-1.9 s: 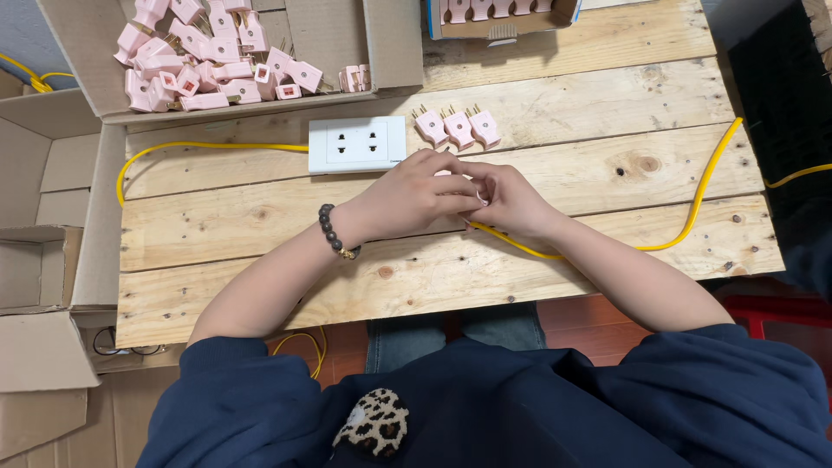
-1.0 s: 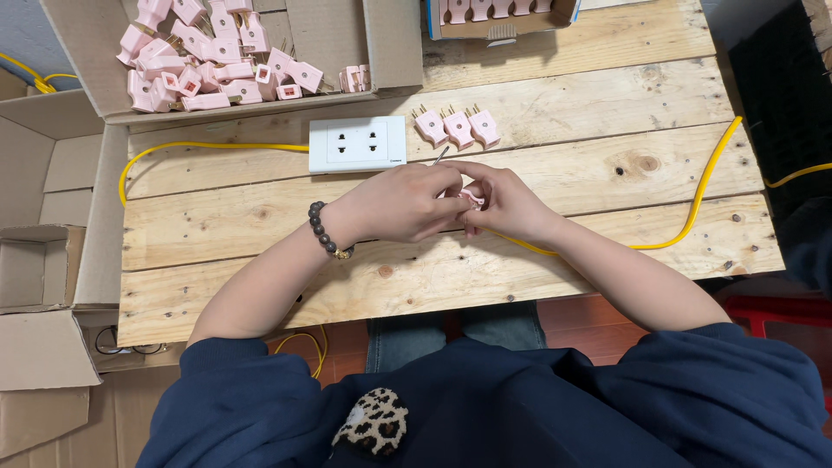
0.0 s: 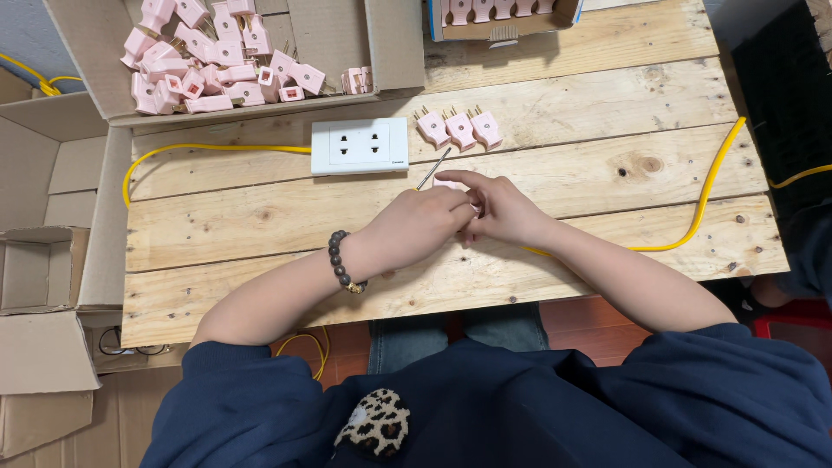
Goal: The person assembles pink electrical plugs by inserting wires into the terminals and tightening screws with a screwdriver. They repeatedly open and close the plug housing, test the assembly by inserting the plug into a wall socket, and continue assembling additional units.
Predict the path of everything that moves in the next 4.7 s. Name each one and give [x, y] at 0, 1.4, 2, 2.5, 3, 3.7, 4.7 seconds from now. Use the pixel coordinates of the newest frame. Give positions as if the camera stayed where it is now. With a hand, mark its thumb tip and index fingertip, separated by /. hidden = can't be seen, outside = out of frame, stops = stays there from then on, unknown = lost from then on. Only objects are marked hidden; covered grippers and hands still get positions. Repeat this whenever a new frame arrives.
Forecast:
pink plug body with brass pins: [474, 204] [474, 187] [473, 185] [474, 185] [475, 183] [467, 188] [471, 181]
left hand: [457, 222]/[457, 220] [456, 196]/[458, 195] [459, 179]/[454, 184] [464, 189]/[458, 186] [459, 182]/[455, 183] [451, 181]/[453, 177] [474, 174]/[472, 145]
right hand: [461, 224]/[437, 177] [452, 207]/[445, 184] [453, 204]/[442, 175] [457, 201]/[446, 177] [457, 200]/[448, 176] [460, 200]/[450, 177] [455, 189]/[447, 172]

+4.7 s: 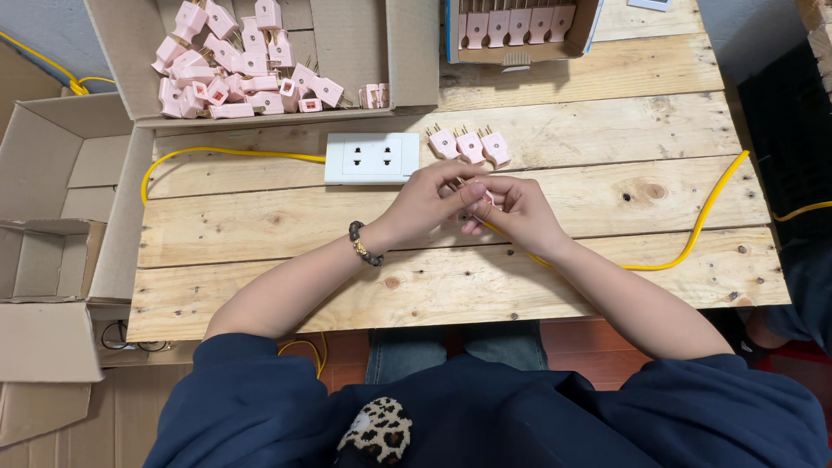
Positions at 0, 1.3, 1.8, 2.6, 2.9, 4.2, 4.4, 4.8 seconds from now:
left hand: [484, 190]/[484, 162] [469, 170]/[473, 168] [469, 164]/[473, 166] [461, 164]/[464, 166] [466, 166]/[470, 167] [485, 189]/[487, 189] [478, 181]/[480, 182] [480, 182]/[481, 184]
right hand: [465, 203]/[458, 186] [461, 205]/[455, 206] [470, 199]/[459, 195] [471, 199]/[461, 183] [470, 204]/[461, 187] [461, 208]/[463, 219] stops

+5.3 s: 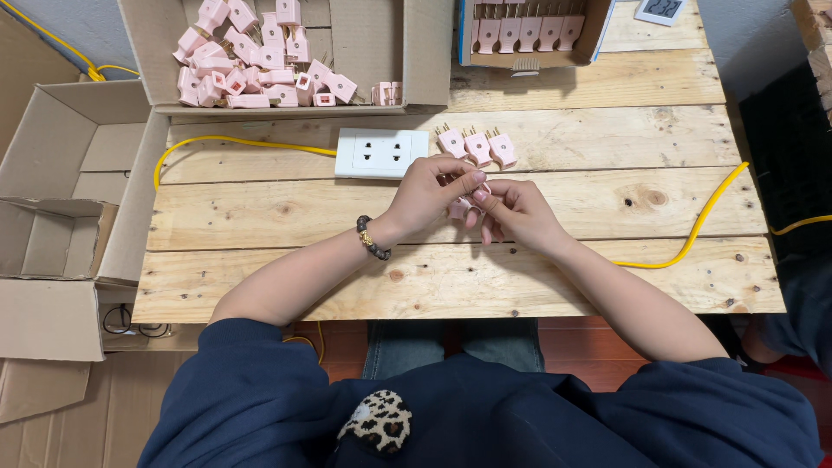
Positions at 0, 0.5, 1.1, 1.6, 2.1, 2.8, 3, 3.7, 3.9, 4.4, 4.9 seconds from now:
pink plug body with brass pins: [480, 191] [480, 191] [480, 191] [506, 159] [514, 156] [500, 179] stops
pink plug cover half: [458, 209] [458, 209] [458, 209] [460, 207] [474, 186] [492, 181] stops
left hand: [489, 178]/[492, 181] [482, 175]/[484, 175] [485, 175]/[486, 176] [467, 223]/[471, 197] [474, 209]/[475, 188] [492, 203]/[492, 179] [494, 204]/[493, 180] [492, 206]/[492, 185] stops
right hand: [472, 195]/[471, 217] [473, 191]/[477, 218] [478, 191]/[478, 215] [506, 159]/[493, 173] [513, 155]/[498, 169] [500, 177]/[483, 179] [498, 181]/[481, 182] [491, 188]/[479, 186] [491, 191]/[480, 182] [487, 199]/[478, 188] [485, 205]/[476, 174]

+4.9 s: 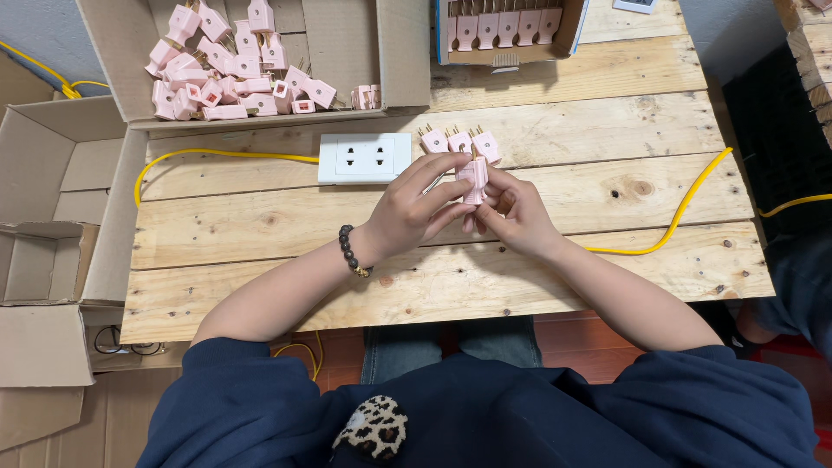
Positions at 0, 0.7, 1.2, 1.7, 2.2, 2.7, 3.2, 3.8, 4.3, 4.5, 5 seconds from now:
pink plug body with brass pins: [478, 178] [478, 177] [478, 179] [477, 179] [477, 178] [477, 179] [475, 177] [458, 196] [457, 184] [447, 177] [448, 172]
pink plug cover half: [469, 182] [469, 181] [469, 182] [468, 183] [468, 181] [468, 181] [470, 182] [456, 202] [453, 185] [443, 178] [445, 173]
yellow power cable: [640, 252] [638, 250] [636, 249] [635, 247] [636, 247] [634, 249] [638, 250] [632, 244] [622, 241] stops
left hand: [474, 204]/[471, 186] [473, 203]/[471, 185] [472, 206]/[471, 187] [469, 205]/[469, 185] [467, 202]/[470, 183] [471, 202]/[471, 186] [472, 206]/[474, 185] [471, 200]/[482, 182] [461, 181]/[472, 170] [447, 164]/[462, 157] [448, 158]/[461, 158]
right hand: [471, 203]/[459, 173] [469, 208]/[461, 167] [467, 211]/[459, 171] [470, 211]/[459, 168] [473, 209]/[461, 166] [474, 211]/[460, 169] [474, 195]/[459, 187] [463, 212]/[460, 219] [459, 205]/[447, 205] stops

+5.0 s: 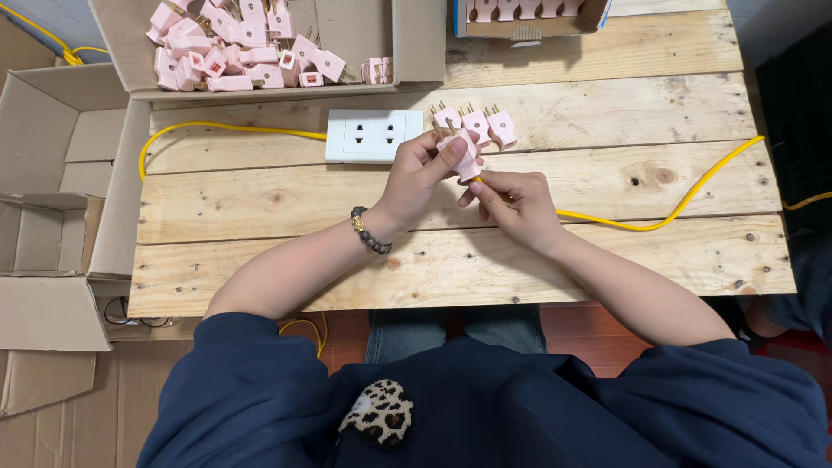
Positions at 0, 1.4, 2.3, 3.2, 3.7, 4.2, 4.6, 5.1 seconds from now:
pink plug body with brass pins: [462, 155] [465, 167] [518, 120] [511, 129] [505, 132] [485, 150] [483, 157] [483, 160]
pink plug cover half: [459, 156] [464, 168] [518, 120] [511, 129] [505, 132] [485, 150] [480, 158] [480, 161]
yellow power cable: [649, 229] [654, 236] [670, 248] stops
left hand: [463, 140]/[476, 140] [477, 158]/[480, 147] [487, 194]/[483, 189] [487, 194]/[481, 194] [482, 168]/[490, 161] [477, 163]/[482, 158] [481, 163]/[467, 141] [479, 164]/[481, 137]
right hand: [475, 186]/[461, 183] [465, 183]/[448, 179] [514, 123]/[503, 124] [507, 133]/[497, 131] [503, 138]/[496, 129] [481, 165]/[477, 143] [479, 173]/[477, 143] [481, 176]/[477, 148]

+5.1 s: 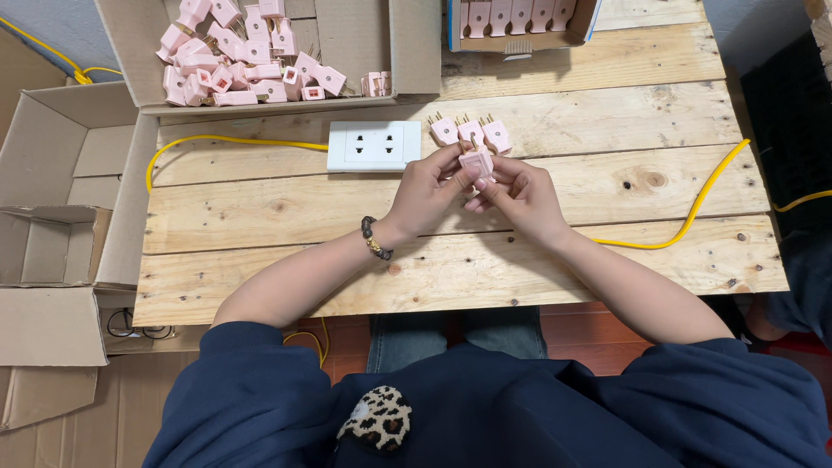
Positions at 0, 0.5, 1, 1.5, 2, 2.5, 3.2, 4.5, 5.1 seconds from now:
pink plug body with brass pins: [477, 166] [503, 135] [499, 140] [479, 159] [483, 153] [494, 147] [494, 149] [478, 159] [477, 161]
pink plug cover half: [474, 168] [503, 135] [499, 140] [479, 159] [483, 153] [494, 147] [494, 149] [478, 159] [477, 161]
left hand: [474, 170]/[475, 145] [475, 184]/[480, 177] [478, 198]/[473, 193] [465, 156]/[470, 157] [460, 148]/[480, 147] [426, 217]/[424, 187] [431, 204]/[425, 193] [464, 195]/[444, 184] [455, 183]/[467, 151]
right hand: [476, 182]/[471, 156] [499, 150]/[495, 129] [497, 154]/[495, 137] [481, 168]/[477, 157] [485, 163]/[479, 147] [494, 156]/[489, 150] [490, 161]/[486, 150] [476, 173]/[475, 153] [474, 173]/[472, 157]

